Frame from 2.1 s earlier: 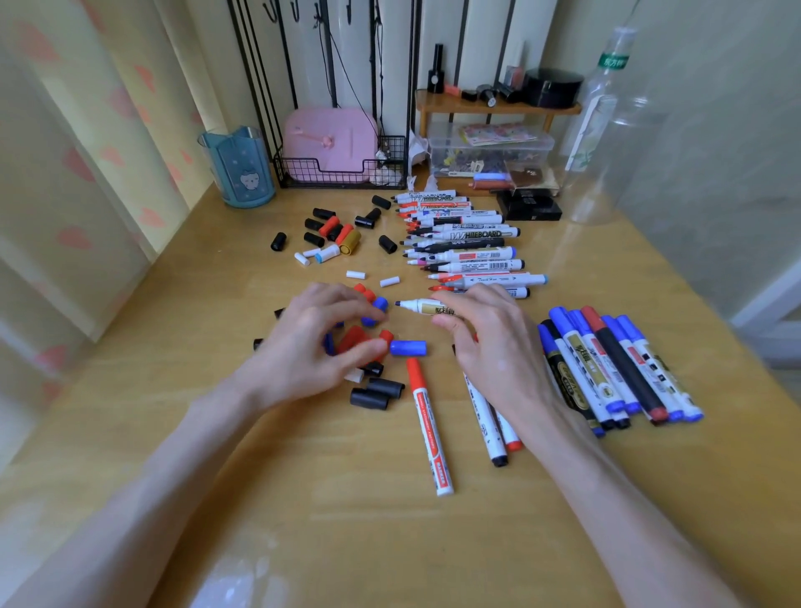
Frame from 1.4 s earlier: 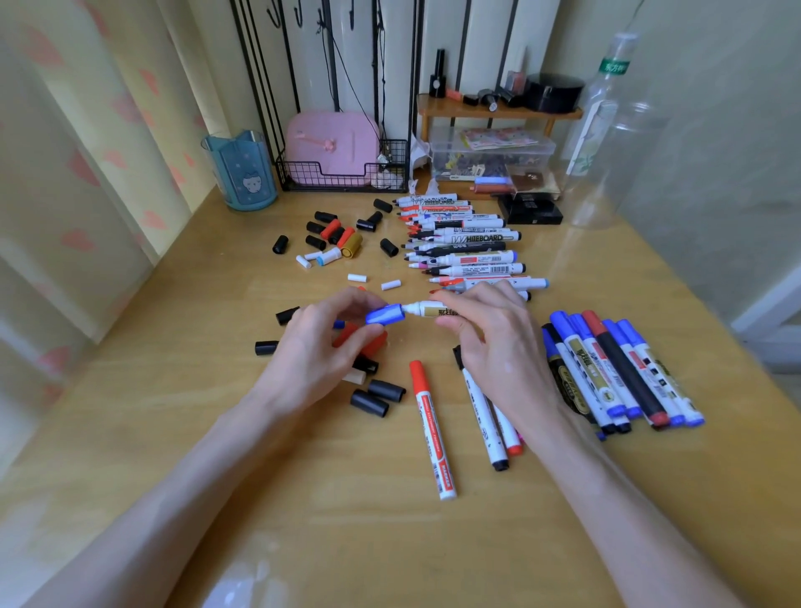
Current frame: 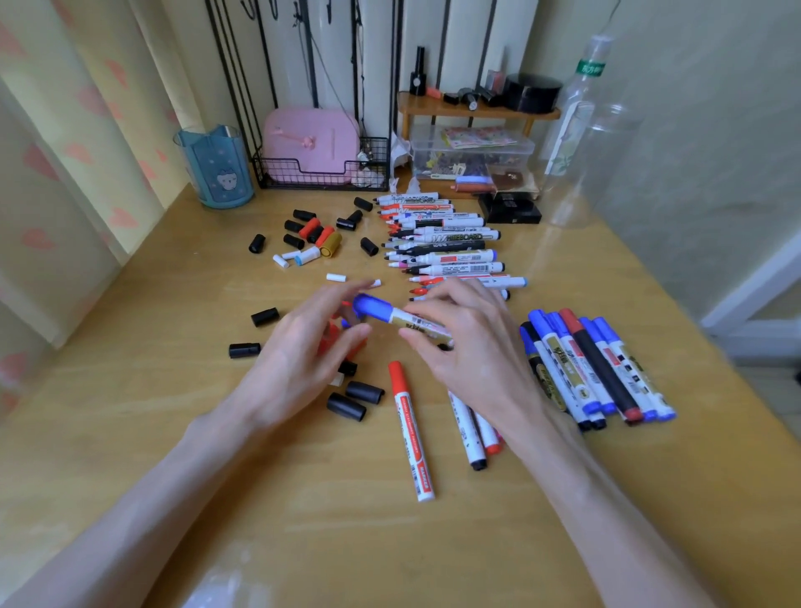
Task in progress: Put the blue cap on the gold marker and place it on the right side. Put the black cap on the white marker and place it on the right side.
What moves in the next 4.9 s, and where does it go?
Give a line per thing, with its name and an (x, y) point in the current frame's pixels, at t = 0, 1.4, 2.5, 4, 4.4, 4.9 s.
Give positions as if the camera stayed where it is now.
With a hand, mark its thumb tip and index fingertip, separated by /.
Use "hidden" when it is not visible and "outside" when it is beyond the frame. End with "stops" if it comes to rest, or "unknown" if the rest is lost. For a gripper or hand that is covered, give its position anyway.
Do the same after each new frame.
white marker with gold label: (432, 330) (520, 397) stops
blue cap: (373, 307) (492, 333) stops
white marker with light blue end: (482, 282) (482, 282) (438, 300) (408, 329) stops
wide white cap: (335, 379) hidden hidden (350, 329) (316, 368) (318, 372)
orange-capped marker with orange stripe: (412, 430) (412, 430) (443, 423) (401, 430) stops
left hand: (366, 326)/(374, 282) (362, 332)/(377, 313) (387, 369)/(387, 358) (356, 339)/(359, 325) (324, 381)/(323, 363) (282, 305)/(289, 289)
right hand: (406, 327)/(410, 305) (454, 322)/(461, 301) (444, 301)/(438, 288) (430, 334)/(406, 318) (430, 334)/(414, 318) (423, 335)/(411, 315)

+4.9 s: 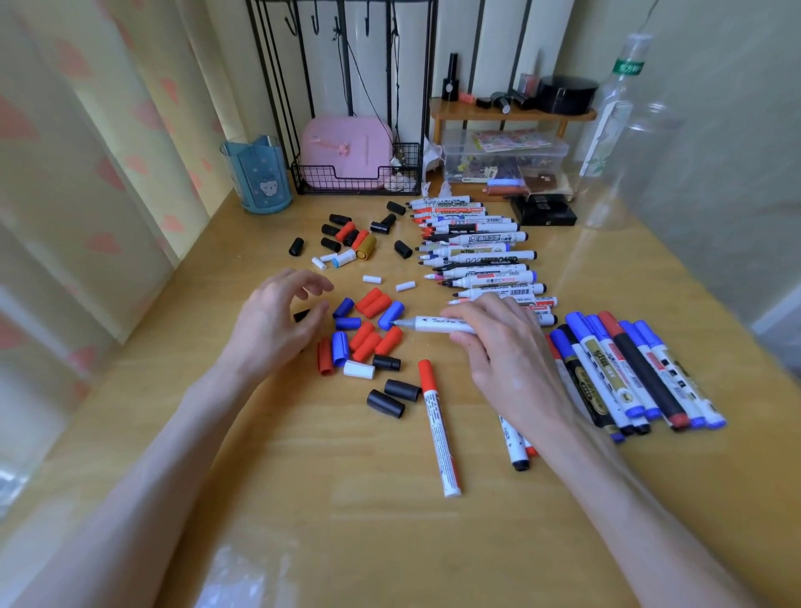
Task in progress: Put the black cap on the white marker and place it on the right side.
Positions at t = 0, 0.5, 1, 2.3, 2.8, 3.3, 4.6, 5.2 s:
white marker with light blue end: (453, 325) (461, 320) (451, 320) (487, 338) (575, 401) (574, 394) stops
white cap with light blue top: (343, 258) (344, 256) (381, 323) (448, 309) (556, 336) (546, 326) stops
orange-capped marker with orange stripe: (439, 427) (439, 427) (439, 427) (439, 427) (440, 436) (496, 423) (473, 425) (473, 425)
white marker with black label: (493, 316) (493, 316) (493, 316) (493, 316) (493, 316) (493, 316) (469, 307) (471, 317)
wide black cap: (402, 390) (402, 390) (402, 390) (402, 390) (402, 390) (402, 390) (394, 331) (382, 322)
left hand: (323, 305)/(329, 290) (339, 257)/(333, 248) (376, 332)/(379, 325) (412, 337)/(420, 293) (425, 421)/(442, 390) (485, 416)/(495, 381) (393, 340)/(396, 329) (387, 334)/(374, 333)
right hand: (459, 335)/(448, 316) (464, 332)/(455, 309) (457, 329)/(442, 310) (462, 334)/(474, 334) (553, 350)/(575, 326) (545, 326)/(553, 307) (451, 306)/(452, 291) (459, 319)/(450, 280)

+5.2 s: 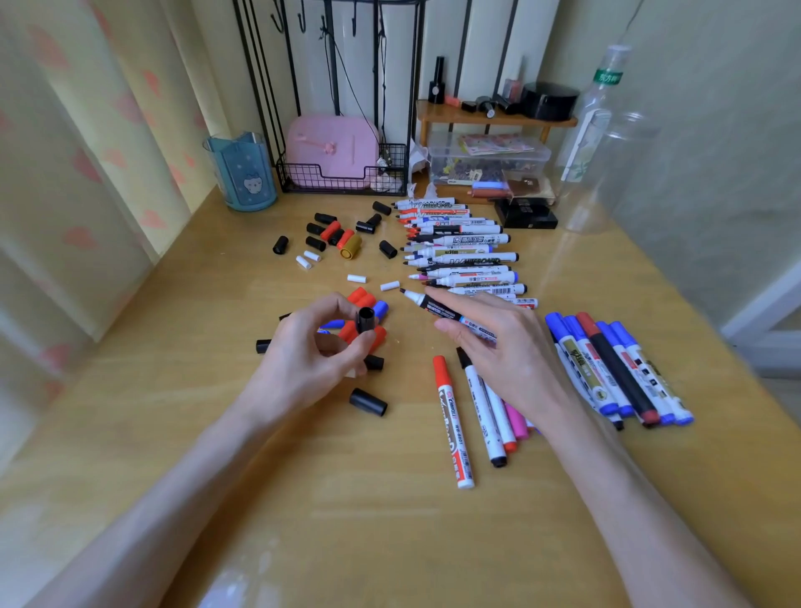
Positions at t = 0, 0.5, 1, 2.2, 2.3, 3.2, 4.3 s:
white marker with black label: (453, 316) (440, 320) (431, 333) (432, 325) (430, 330) (415, 339) (520, 398)
wide black cap: (365, 321) (375, 324) (379, 332) (392, 357) stops
slim black cap: (373, 362) (373, 362) (373, 362) (367, 333) (368, 334) (367, 338) (509, 342)
left hand: (371, 333)/(357, 331) (372, 336)/(378, 318) (378, 340)/(385, 330) (379, 345)/(367, 329) (380, 347)/(371, 331) (380, 346)/(379, 333) (391, 353)/(401, 328)
right hand: (441, 319)/(433, 280) (446, 328)/(430, 301) (428, 337)/(411, 315) (442, 332)/(423, 310) (438, 336)/(421, 313) (424, 343)/(401, 323) (494, 351)/(495, 340)

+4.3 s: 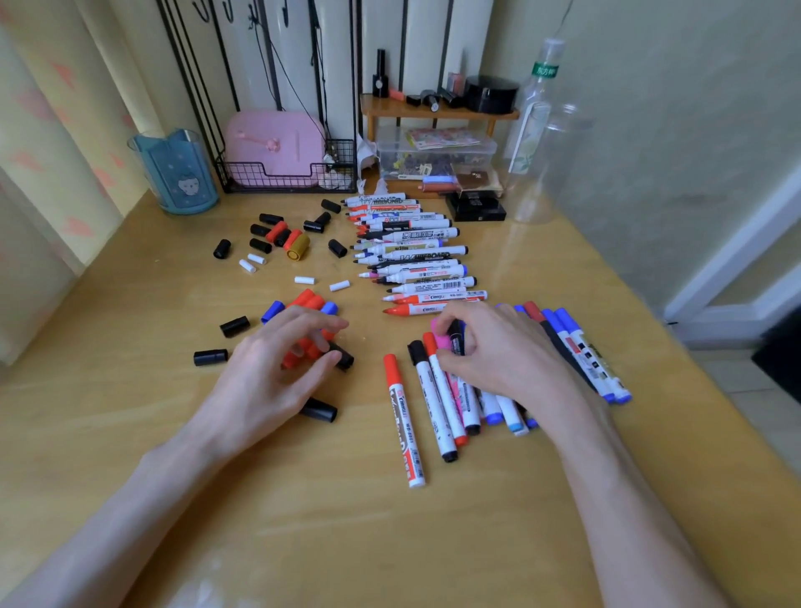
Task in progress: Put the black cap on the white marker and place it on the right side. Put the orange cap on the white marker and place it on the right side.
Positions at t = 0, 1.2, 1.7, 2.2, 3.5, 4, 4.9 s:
slim black cap: (457, 336) hidden hidden hidden (441, 343) (441, 343) hidden
white marker with orange tip: (432, 308) (393, 296) (398, 322) (390, 327) (446, 375) (452, 394) (452, 394)
orange cap: hidden (317, 342) (329, 339) (331, 330) (434, 311) (428, 338) (428, 338)
white marker with orange tip: (441, 298) (441, 298) (441, 298) (441, 298) (441, 298) (441, 298) (406, 295)
left hand: (336, 355)/(345, 330) (295, 337)/(301, 330) (318, 348)/(314, 339) (319, 337)/(322, 325) (339, 347)/(349, 325) (321, 337)/(329, 317) (310, 359)/(297, 346)
right hand: (443, 346)/(444, 335) (381, 294)/(384, 286) (399, 325)/(384, 309) (390, 330)/(371, 311) (427, 338)/(434, 281) (436, 306)/(435, 290) (404, 294)/(399, 290)

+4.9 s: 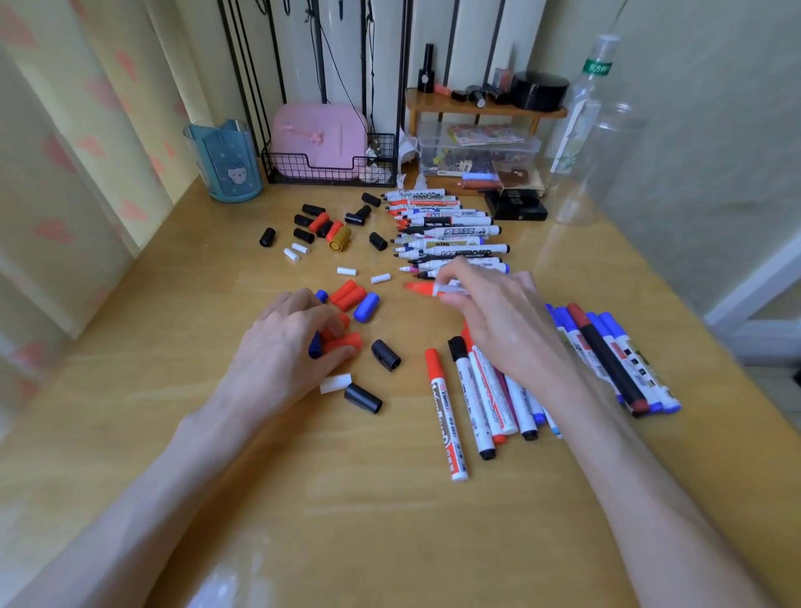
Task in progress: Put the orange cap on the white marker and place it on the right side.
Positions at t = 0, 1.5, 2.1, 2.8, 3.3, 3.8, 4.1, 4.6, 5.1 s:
white marker with orange tip: (453, 291) (413, 324) (421, 317) (422, 313) (416, 323) (417, 324) (443, 310) (528, 354) (527, 361)
orange cap: (343, 342) (358, 327) (345, 349) stops
orange cap: hidden hidden (340, 326) (350, 313) (366, 324) (367, 324) (391, 303) (490, 313) hidden
left hand: (354, 348)/(341, 336) (365, 332)/(367, 321) (335, 324)/(331, 314) (352, 322)/(351, 308) (366, 329)/(368, 323) (370, 330)/(371, 323) (344, 310)/(349, 292) (345, 317)/(357, 305) (339, 318)/(354, 311)
right hand: (450, 290)/(446, 285) (406, 329)/(395, 314) (420, 323)/(414, 307) (423, 318)/(414, 300) (412, 325)/(401, 313) (416, 325)/(400, 313) (431, 315)/(426, 297) (503, 338)/(526, 346) (466, 318)/(476, 312)

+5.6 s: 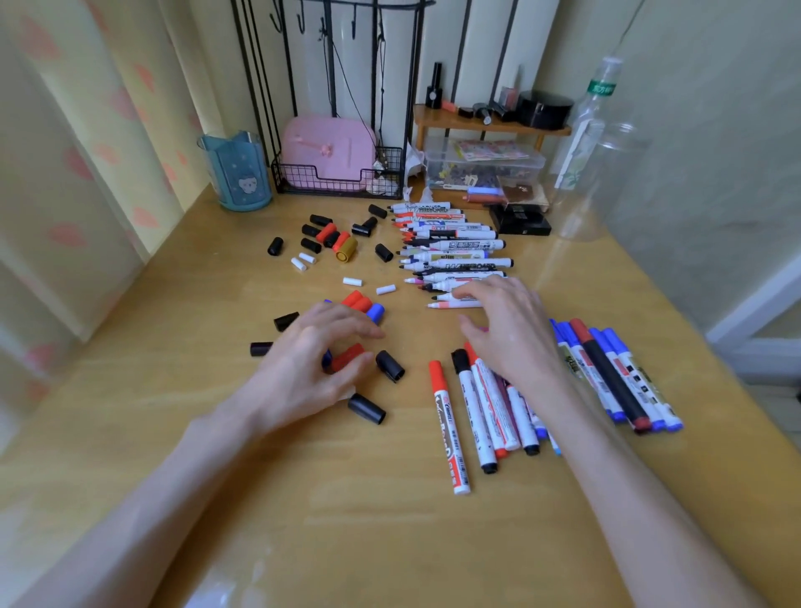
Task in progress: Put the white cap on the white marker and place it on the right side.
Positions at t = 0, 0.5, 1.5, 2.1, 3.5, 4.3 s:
thin white marker with pink band: (463, 303) (466, 312) (469, 303) (454, 306) (422, 339) (429, 331)
small white cap: (386, 290) (386, 290) (388, 288) (353, 328) (365, 346) (362, 333)
left hand: (371, 353)/(382, 337) (380, 374)/(396, 345) (391, 280)/(381, 268) (359, 331)/(353, 332) (364, 355)/(370, 349) (361, 339)/(357, 338)
right hand: (464, 315)/(457, 293) (465, 308)/(459, 307) (467, 303)/(464, 295) (453, 309)/(448, 302) (431, 339)/(419, 332) (440, 333)/(428, 323)

